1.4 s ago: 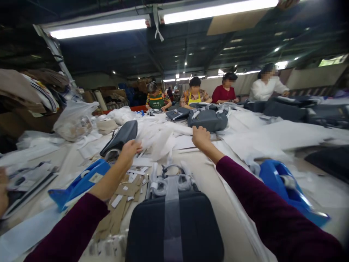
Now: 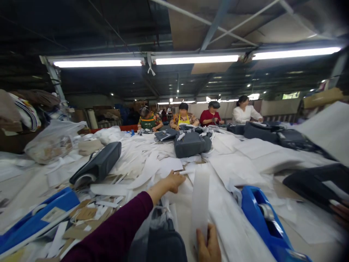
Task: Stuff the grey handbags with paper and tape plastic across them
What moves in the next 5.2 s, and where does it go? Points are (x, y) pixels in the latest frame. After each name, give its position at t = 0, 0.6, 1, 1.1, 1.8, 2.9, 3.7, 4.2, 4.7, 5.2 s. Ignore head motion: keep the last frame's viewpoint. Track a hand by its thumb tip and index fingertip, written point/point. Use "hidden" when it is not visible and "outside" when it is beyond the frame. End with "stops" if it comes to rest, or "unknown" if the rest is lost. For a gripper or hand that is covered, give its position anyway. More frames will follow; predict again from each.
grey handbag with taped plastic: (158, 240) (158, 240) (158, 240) (158, 240) (179, 257) (172, 249) (172, 259) (170, 257) outside outside
white foam paper strip: (201, 202) (200, 230) (195, 228) (193, 227) (207, 236) (209, 236) (200, 224) (193, 259) outside outside
white foam paper strip: (184, 186) (184, 186) (184, 186) (181, 192) (128, 174) stops
left hand: (174, 190)/(183, 182) (147, 177)/(158, 168) (169, 186)/(181, 183) (173, 185)/(182, 184) (186, 225)/(194, 222) (184, 227)/(189, 229) (180, 221)/(177, 234) (179, 219)/(177, 232) (180, 222)/(179, 232) (181, 227)/(180, 241)
right hand: (201, 225)/(201, 222) outside/(205, 234) unknown

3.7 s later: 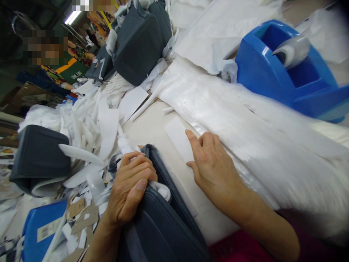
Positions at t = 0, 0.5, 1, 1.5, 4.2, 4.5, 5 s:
grey handbag with taped plastic: (158, 222) (151, 229) (149, 247) outside outside outside outside
white foam paper strip: (185, 148) (186, 198) (205, 240) (204, 233) hidden hidden hidden
left hand: (146, 180)/(154, 190) (142, 180)/(152, 191) (145, 182)/(156, 187) (149, 190)/(162, 194) (15, 223)/outside outside outside
right hand: (196, 158)/(187, 133) (191, 195)/(167, 165) (165, 201)/(137, 182) (213, 233)/(196, 243) outside outside outside

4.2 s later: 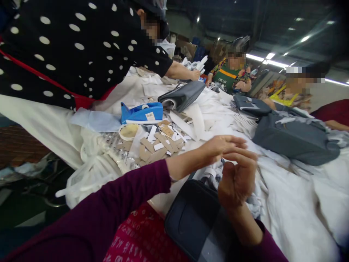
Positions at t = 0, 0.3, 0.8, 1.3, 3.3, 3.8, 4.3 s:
grey handbag with taped plastic: (204, 222) (192, 206) (187, 193) (193, 199) (233, 200) (236, 221) (192, 201)
white foam paper strip: (183, 125) (183, 125) (183, 125) (183, 125) (192, 131) (192, 127) (162, 195)
left hand: (237, 150)/(243, 145) (167, 177)/(171, 173) (173, 194)/(176, 184) (185, 204)/(183, 175) (200, 127)/(191, 124) (205, 114)/(198, 115) (174, 170)/(176, 152)
right hand: (228, 162)/(222, 150) (183, 175)/(185, 184) (187, 175)/(188, 184) (178, 174)/(183, 184) (179, 175)/(187, 179) (181, 174)/(187, 180) (191, 172)/(198, 187)

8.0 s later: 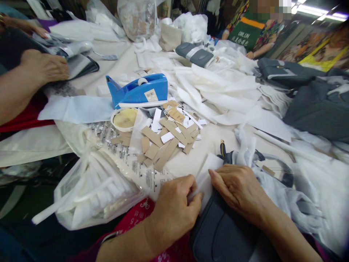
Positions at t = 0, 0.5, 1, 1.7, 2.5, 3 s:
grey handbag with taped plastic: (229, 229) (227, 220) (225, 216) (226, 219) (229, 227) (234, 227)
left hand: (197, 195)/(192, 199) (204, 203)/(201, 213) (201, 212)/(200, 217) (209, 213)/(212, 234) (195, 186)/(201, 164) (202, 194)/(207, 166)
right hand: (210, 174)/(224, 194) (204, 182)/(216, 192) (206, 179)/(216, 192) (217, 177)/(237, 199) (212, 196)/(230, 214) (211, 194)/(231, 207)

